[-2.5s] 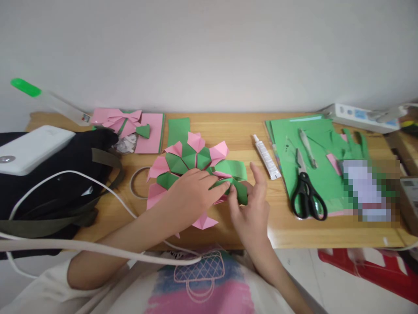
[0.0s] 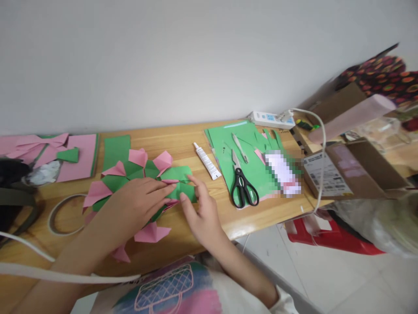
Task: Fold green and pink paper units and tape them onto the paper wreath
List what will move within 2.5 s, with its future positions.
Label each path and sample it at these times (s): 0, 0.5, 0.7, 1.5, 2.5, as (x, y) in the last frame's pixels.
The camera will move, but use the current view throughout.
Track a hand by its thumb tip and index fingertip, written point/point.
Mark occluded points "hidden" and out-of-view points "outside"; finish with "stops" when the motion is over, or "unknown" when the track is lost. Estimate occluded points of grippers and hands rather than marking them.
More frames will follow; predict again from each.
pink and green paper wreath: (134, 199) (139, 199) (140, 201) (149, 202) (148, 200)
folded green paper leaf unit: (178, 183) (178, 189) (178, 191) (184, 196) (184, 194)
right hand: (183, 196)/(186, 177) (194, 185)/(188, 173) (195, 187)/(192, 171) (194, 196)/(202, 171) (183, 196)/(196, 174)

